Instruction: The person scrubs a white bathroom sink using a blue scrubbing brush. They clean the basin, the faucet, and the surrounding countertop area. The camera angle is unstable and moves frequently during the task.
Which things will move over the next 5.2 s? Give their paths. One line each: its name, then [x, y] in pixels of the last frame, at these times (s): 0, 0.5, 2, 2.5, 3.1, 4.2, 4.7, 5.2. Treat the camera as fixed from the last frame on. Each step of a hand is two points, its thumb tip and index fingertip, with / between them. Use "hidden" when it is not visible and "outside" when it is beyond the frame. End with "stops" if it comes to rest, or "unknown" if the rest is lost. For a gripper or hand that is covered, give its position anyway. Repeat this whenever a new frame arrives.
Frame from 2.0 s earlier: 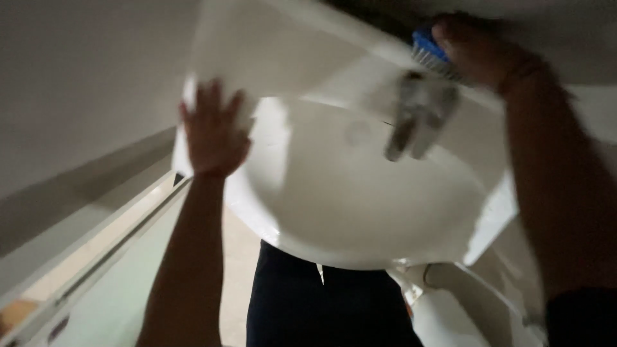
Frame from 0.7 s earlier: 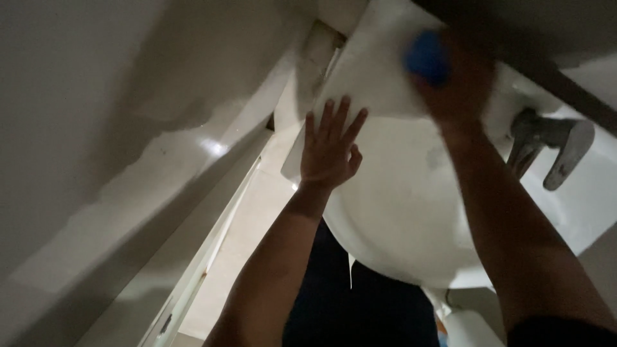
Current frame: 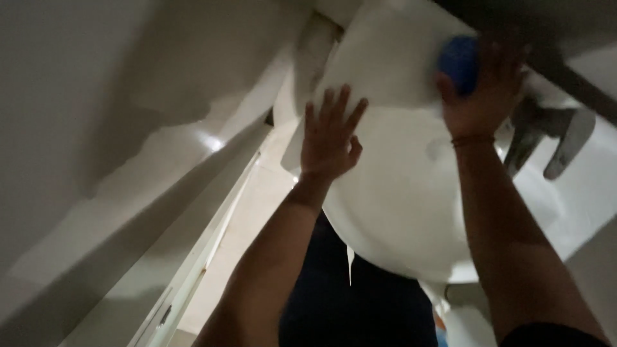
blue scrubbing brush: [460, 66] [432, 91] [437, 137] [488, 197] [491, 195] [381, 185] [411, 205] [544, 203]
right hand: [434, 74]/[486, 39] [407, 97]/[446, 59] [442, 139]/[444, 130] [478, 195]/[493, 191] [487, 201]/[493, 188] [377, 198]/[377, 174] [402, 206]/[408, 195] [525, 213]/[536, 191]

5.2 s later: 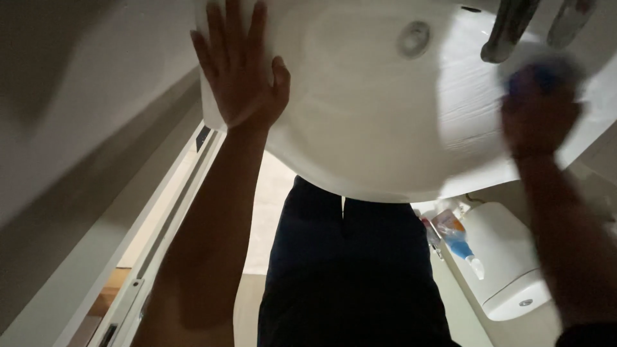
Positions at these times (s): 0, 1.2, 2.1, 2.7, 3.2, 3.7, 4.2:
blue scrubbing brush: [538, 79] [410, 87] [496, 70] [472, 41] [323, 30] [404, 56] [489, 69]
left hand: [275, 54]/[259, 6] [282, 50]/outside [270, 57]/[258, 0] [276, 58]/outside [272, 58]/[257, 0] [269, 60]/[260, 0] [284, 49]/[268, 3]
right hand: [515, 98]/[527, 66] [396, 92]/[403, 71] [479, 71]/[513, 64] [474, 38]/[478, 34] [308, 41]/[325, 7] [398, 71]/[415, 51] [472, 88]/[484, 52]

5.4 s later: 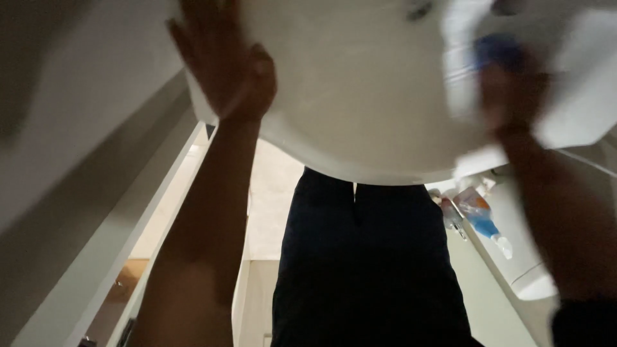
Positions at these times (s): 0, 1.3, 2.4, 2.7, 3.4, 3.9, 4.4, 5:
blue scrubbing brush: [499, 55] [379, 1] [380, 40] [353, 92] [427, 77] [320, 113] [407, 103] [536, 17]
right hand: [500, 63]/[522, 45] outside [371, 55]/[377, 26] [360, 103]/[358, 84] [422, 91]/[424, 72] [323, 127]/[321, 102] [403, 101]/[409, 88] [514, 39]/[529, 7]

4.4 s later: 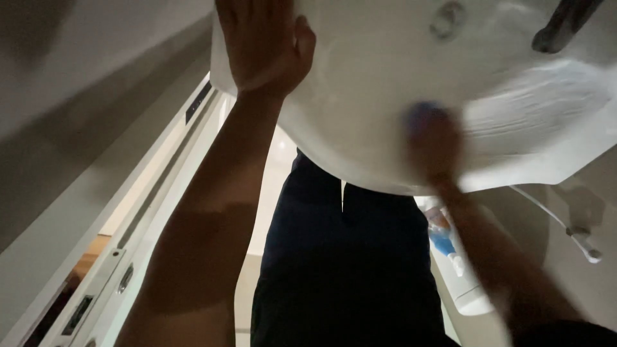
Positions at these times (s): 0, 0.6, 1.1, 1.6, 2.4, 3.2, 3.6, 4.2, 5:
blue scrubbing brush: [423, 120] [552, 67] [494, 76] [358, 58] outside [590, 174] outside outside [596, 161]
right hand: [420, 118]/[428, 107] [528, 82]/[550, 57] [480, 79]/[482, 67] [354, 75]/[374, 44] [603, 124]/outside [570, 182]/[608, 162] outside outside [584, 168]/outside

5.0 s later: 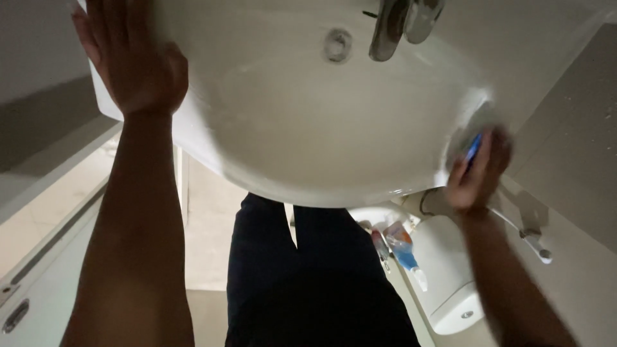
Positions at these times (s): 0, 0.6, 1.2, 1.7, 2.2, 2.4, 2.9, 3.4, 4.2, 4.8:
blue scrubbing brush: [474, 148] [482, 148] [441, 153] [396, 174] [390, 142] [475, 134] [231, 114] [304, 81] [216, 35] [231, 40]
left hand: [156, 48]/outside [161, 43]/outside outside outside outside outside [155, 12]/outside [149, 16]/outside [147, 30]/outside [133, 30]/outside
right hand: [467, 156]/[490, 130] [479, 154]/[492, 138] [422, 163]/[451, 144] [383, 177]/[401, 167] [381, 155]/[396, 140] [481, 138]/[482, 131] [228, 130]/[232, 107] [300, 80]/[308, 62] [208, 60]/[205, 29] [244, 41]/[254, 12]

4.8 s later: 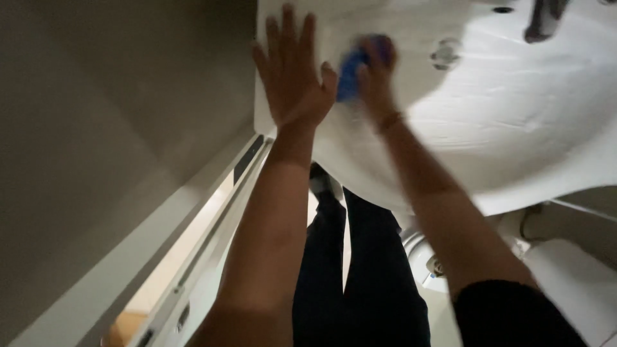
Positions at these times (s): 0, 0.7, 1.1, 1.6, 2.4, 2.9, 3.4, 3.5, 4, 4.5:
blue scrubbing brush: [361, 67] [374, 36] [533, 64] [380, 39] [384, 136] [355, 52] [263, 44] [286, 119] [265, 94] outside
left hand: [324, 64]/[311, 17] [333, 45]/outside [344, 42]/outside [340, 46]/[316, 2] [316, 47]/[293, 3] [286, 43]/[259, 6] [248, 100]/[242, 69] [285, 129]/[273, 106] [292, 125]/[274, 108] [250, 69]/[212, 45]
right hand: [374, 67]/[384, 42] [366, 56]/[402, 10] [516, 72]/[527, 32] [383, 69]/[378, 37] [389, 156]/[372, 128] [348, 92]/[349, 74] [288, 85]/[246, 74] [296, 133]/[266, 127] [280, 115]/[257, 107] outside

